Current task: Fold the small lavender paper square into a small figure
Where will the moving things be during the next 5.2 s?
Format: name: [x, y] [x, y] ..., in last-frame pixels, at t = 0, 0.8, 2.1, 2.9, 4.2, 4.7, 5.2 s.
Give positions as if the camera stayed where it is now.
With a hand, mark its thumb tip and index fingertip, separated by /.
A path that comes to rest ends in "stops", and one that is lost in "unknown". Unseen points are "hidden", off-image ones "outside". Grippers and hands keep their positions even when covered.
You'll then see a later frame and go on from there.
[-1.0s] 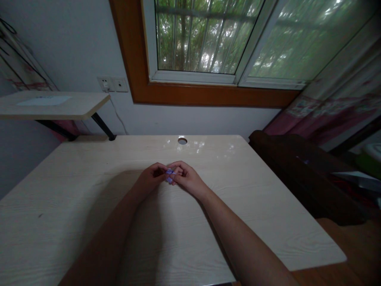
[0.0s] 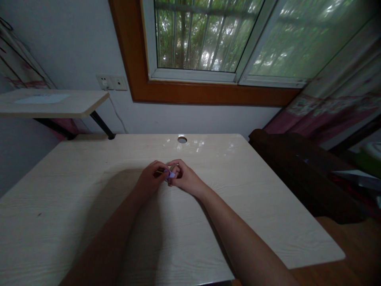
small lavender folded paper: [171, 174] [169, 170] [170, 169] [171, 166] [169, 169] stops
left hand: [168, 173]/[169, 172] [170, 174]/[169, 167] [168, 170]/[166, 167] [167, 169]/[164, 168] [167, 168]/[165, 168] [166, 169]/[165, 169] [163, 166]/[164, 165]
right hand: [169, 182]/[168, 167] [176, 168]/[176, 167] stops

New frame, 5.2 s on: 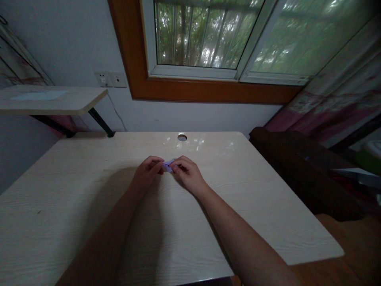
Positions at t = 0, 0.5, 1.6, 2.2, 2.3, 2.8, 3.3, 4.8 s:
right hand: [174, 167]/[170, 168] [173, 169]/[170, 169] [172, 168]/[172, 162] [171, 170]/[171, 161] [171, 170]/[172, 161] [171, 168]/[171, 164] [174, 165]/[174, 161] [172, 169]/[170, 164]

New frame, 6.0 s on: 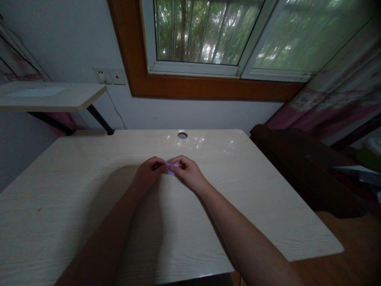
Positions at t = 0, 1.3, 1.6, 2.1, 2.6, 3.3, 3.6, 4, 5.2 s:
right hand: [170, 168]/[171, 166] [171, 166]/[170, 165] [169, 168]/[169, 167] [169, 170]/[169, 164] [174, 165]/[173, 162] [177, 157]/[171, 161] [171, 164]/[170, 165] stops

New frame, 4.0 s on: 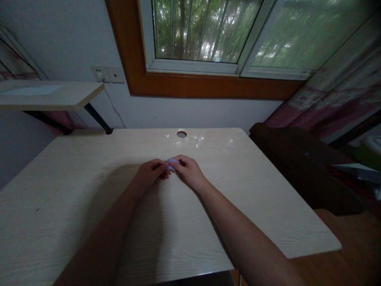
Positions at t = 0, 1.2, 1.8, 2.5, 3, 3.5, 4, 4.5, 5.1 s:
left hand: [168, 165]/[170, 170] [169, 167]/[168, 173] [166, 165]/[168, 171] [155, 158]/[157, 161] [168, 166]/[168, 169] [165, 163]/[166, 164] [160, 161]/[161, 154] [164, 160]/[162, 155] [166, 161]/[164, 161]
right hand: [171, 163]/[170, 165] [171, 164]/[170, 164] [171, 164]/[170, 166] [175, 159]/[174, 162] [171, 164]/[170, 165] [172, 162]/[172, 161] [175, 162]/[170, 161] [177, 160]/[170, 159] [173, 161]/[172, 156]

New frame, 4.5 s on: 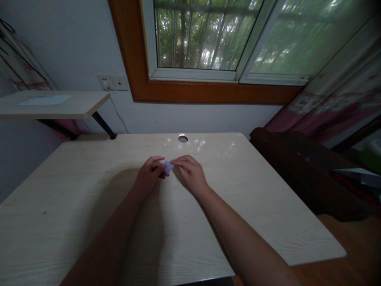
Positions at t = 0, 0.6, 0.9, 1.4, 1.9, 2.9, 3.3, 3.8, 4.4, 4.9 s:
left hand: [166, 164]/[164, 160] [169, 166]/[166, 165] [171, 168]/[167, 168] [170, 168]/[170, 170] [169, 168]/[169, 172] [171, 173]/[170, 177] [170, 172]/[170, 178] [165, 167]/[167, 172] [170, 170]/[168, 174] [168, 169]/[167, 171]
right hand: [178, 165]/[172, 164] [175, 166]/[174, 161] [173, 168]/[172, 165] [173, 167]/[172, 166] [176, 165]/[175, 166] [172, 168]/[172, 168] [172, 168]/[172, 167] [177, 163]/[177, 162] [174, 167]/[174, 162] [172, 172]/[171, 163]

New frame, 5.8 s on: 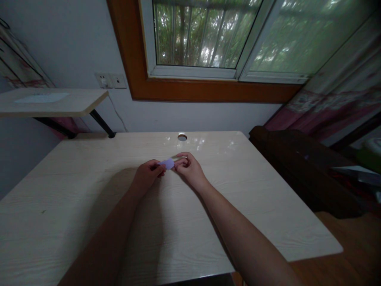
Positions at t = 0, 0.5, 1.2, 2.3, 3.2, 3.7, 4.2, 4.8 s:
small lavender folded paper: [168, 164] [168, 164] [169, 169] [170, 166] [169, 168] [169, 165] [169, 165] [170, 174]
left hand: [165, 166]/[164, 170] [165, 166]/[165, 169] [166, 168]/[166, 174] [165, 164]/[165, 169] [170, 171]/[167, 177] [165, 164]/[166, 170] [164, 163]/[164, 165] [168, 171]/[168, 178]
right hand: [175, 166]/[178, 157] [174, 163]/[172, 164] [172, 168]/[173, 173] [174, 165]/[175, 170] [172, 167]/[173, 173] [175, 163]/[175, 169] [174, 164]/[173, 169] [172, 169]/[170, 172]

